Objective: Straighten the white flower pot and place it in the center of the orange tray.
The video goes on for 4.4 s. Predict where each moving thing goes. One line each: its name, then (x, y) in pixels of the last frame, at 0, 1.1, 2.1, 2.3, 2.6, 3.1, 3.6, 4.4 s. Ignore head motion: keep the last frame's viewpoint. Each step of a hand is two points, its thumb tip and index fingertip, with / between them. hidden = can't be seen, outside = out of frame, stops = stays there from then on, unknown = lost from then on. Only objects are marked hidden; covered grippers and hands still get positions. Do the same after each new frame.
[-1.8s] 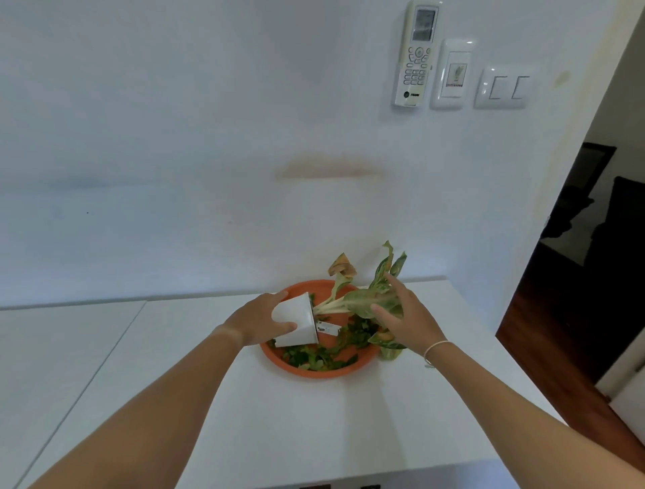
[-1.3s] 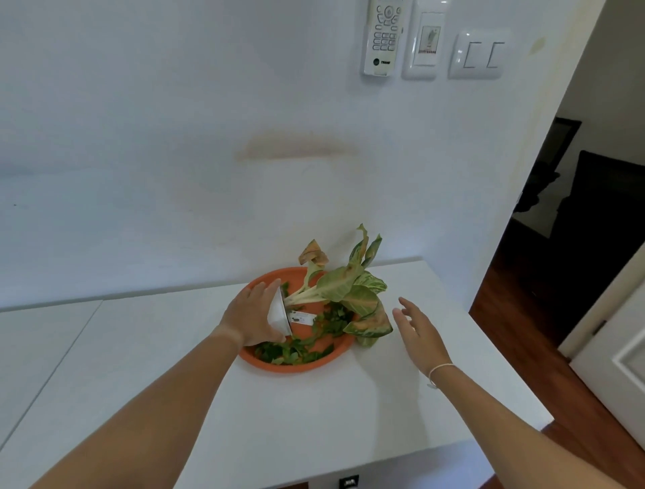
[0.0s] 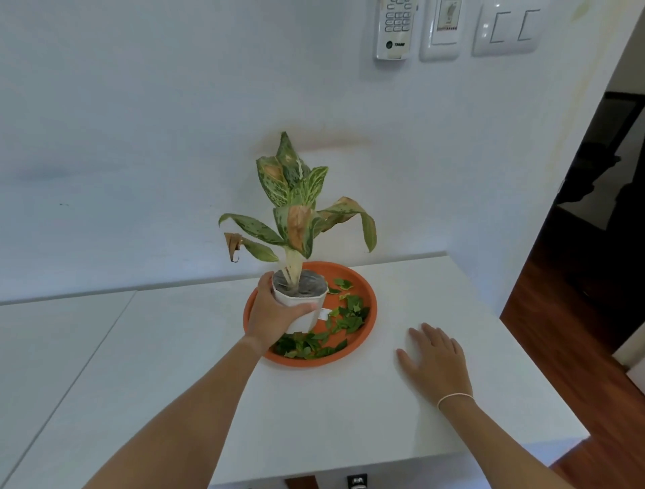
white pot with leafy plant: (299, 295) (309, 285) (283, 280) (272, 282) (254, 284) (245, 290) (251, 296) (266, 290)
left hand: (316, 305)/(281, 273) (323, 293)/(289, 266) (295, 290)/(265, 261) (284, 293)/(253, 263) (265, 293)/(234, 265) (255, 299)/(223, 272) (261, 306)/(231, 276) (279, 299)/(248, 271)
right hand: (400, 349)/(411, 333) (399, 329)/(408, 311) (316, 324)/(308, 310) (304, 328)/(294, 319) (294, 330)/(289, 318) (294, 317)/(291, 304) (303, 312)/(299, 302) (316, 328)/(304, 316)

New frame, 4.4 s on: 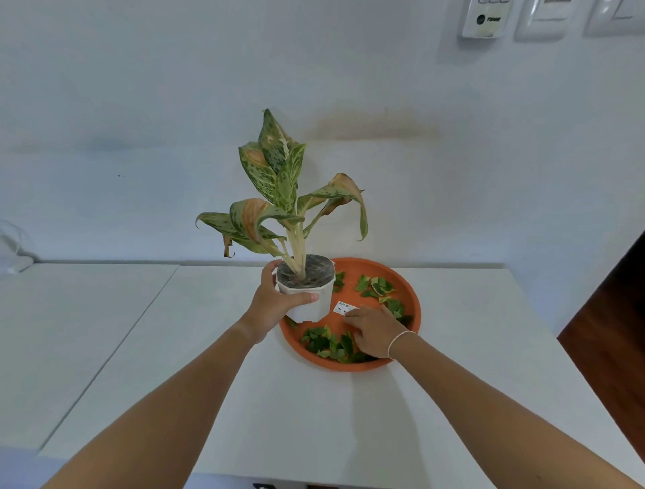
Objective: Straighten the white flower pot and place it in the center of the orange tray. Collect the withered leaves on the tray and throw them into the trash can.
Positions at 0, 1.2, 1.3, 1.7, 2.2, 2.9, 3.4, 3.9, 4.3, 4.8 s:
white pot with leafy plant: (306, 285) (350, 293) stops
bunch of loose dark green leaves: (396, 310) (396, 310) (396, 310) (396, 310) (396, 310) (396, 310) (377, 330) (363, 341) stops
left hand: (320, 297)/(289, 262) (362, 309)/(328, 276) (361, 311)/(332, 280) (354, 321)/(327, 278) (327, 356)/(302, 310) (333, 348)/(312, 324) (342, 349)/(319, 344) (329, 347)/(336, 356) (320, 343)/(341, 334) (337, 352)/(335, 362)
right hand: (353, 330)/(341, 315) (428, 372)/(423, 369) (428, 373)/(423, 369) (429, 371)/(424, 368) (405, 345)/(415, 326) (364, 349)/(390, 308) (362, 353)/(384, 299) (367, 351)/(371, 338) (375, 343)/(361, 325) (347, 353)/(355, 349)

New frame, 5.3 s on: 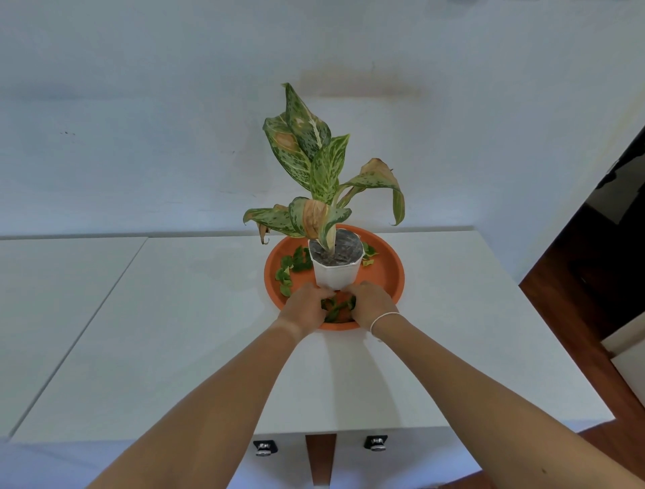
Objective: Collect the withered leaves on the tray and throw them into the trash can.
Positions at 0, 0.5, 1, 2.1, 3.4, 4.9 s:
bunch of loose green leaves: (329, 305) (325, 305) (326, 306) (305, 301) (327, 301) hidden
bunch of loose dark green leaves: (349, 303) (355, 303) (364, 297) (383, 285) (364, 299) (346, 304)
left hand: (321, 310)/(337, 297) (335, 309)/(327, 323) (318, 306)/(332, 308) (307, 269)/(307, 286) (329, 294)/(325, 300) (306, 292)/(304, 301)
right hand: (352, 297)/(342, 289) (363, 298)/(357, 302) (365, 292)/(366, 295) (378, 267)/(373, 282) (370, 295)/(372, 301) (347, 300)/(349, 299)

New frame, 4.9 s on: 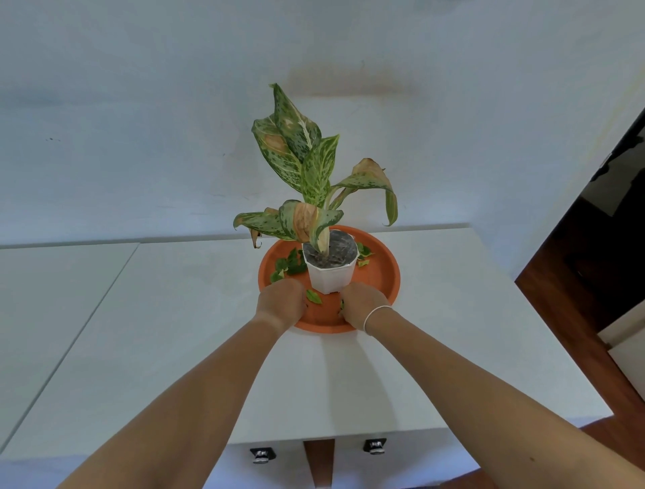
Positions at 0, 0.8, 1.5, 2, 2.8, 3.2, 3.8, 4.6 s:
bunch of loose green leaves: hidden (282, 293) (281, 295) (280, 295) (307, 294) (316, 296) (417, 344) outside
bunch of loose dark green leaves: (343, 305) (379, 291) (388, 291) (389, 292) (387, 296) (387, 298) (411, 304) outside
left hand: (301, 295)/(300, 304) (281, 273)/(280, 277) (284, 282)/(285, 281) (284, 280)/(283, 281) (318, 293)/(305, 294) (318, 289)/(316, 294) (333, 286)/(332, 300) outside
right hand: (343, 301)/(345, 301) (366, 279)/(372, 283) (377, 266)/(390, 283) (380, 279)/(378, 280) (376, 281)/(371, 281) (376, 282)/(372, 282) (409, 280)/(407, 295) outside

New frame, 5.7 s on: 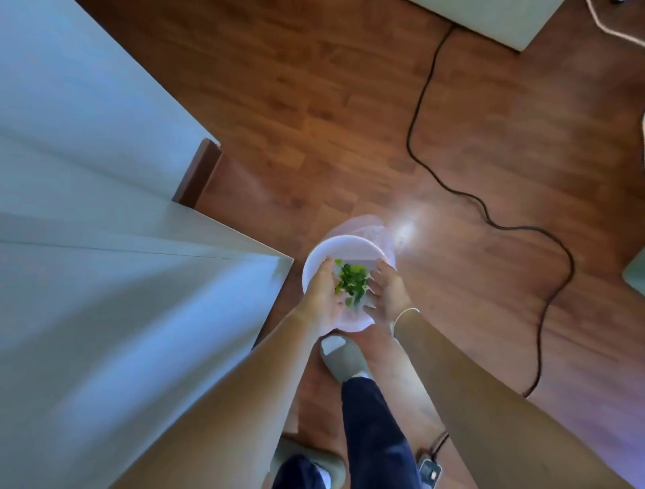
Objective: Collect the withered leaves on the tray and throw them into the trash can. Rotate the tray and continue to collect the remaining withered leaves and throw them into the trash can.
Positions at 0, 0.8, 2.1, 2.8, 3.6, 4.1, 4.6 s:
left hand: (339, 258)/(349, 273) (337, 275)/(331, 258) unknown

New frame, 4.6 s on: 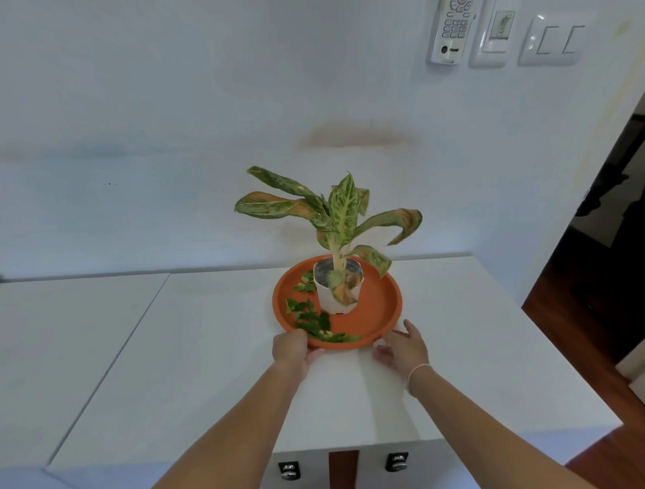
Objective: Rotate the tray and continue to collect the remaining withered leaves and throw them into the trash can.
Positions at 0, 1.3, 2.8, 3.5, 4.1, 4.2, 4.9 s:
small clump of yellow-green leaves: (306, 282) (306, 282) (321, 290) (323, 327) (325, 332) (331, 332) (344, 324)
clump of green leaf scraps: (316, 324) (316, 324) (350, 302) (342, 325) (353, 319) (365, 313) (375, 305)
left hand: (308, 341)/(309, 331) (294, 341)/(299, 333) (319, 322)/(314, 314) (323, 337)/(337, 338) (329, 336)/(318, 347) (341, 342)/(324, 351) (323, 331)/(335, 337)
right hand: (382, 335)/(404, 321) (402, 330)/(409, 315) (363, 311)/(373, 302) (341, 344)/(341, 333) (372, 320)/(369, 327) (383, 313)/(379, 317) (378, 316)/(378, 320)

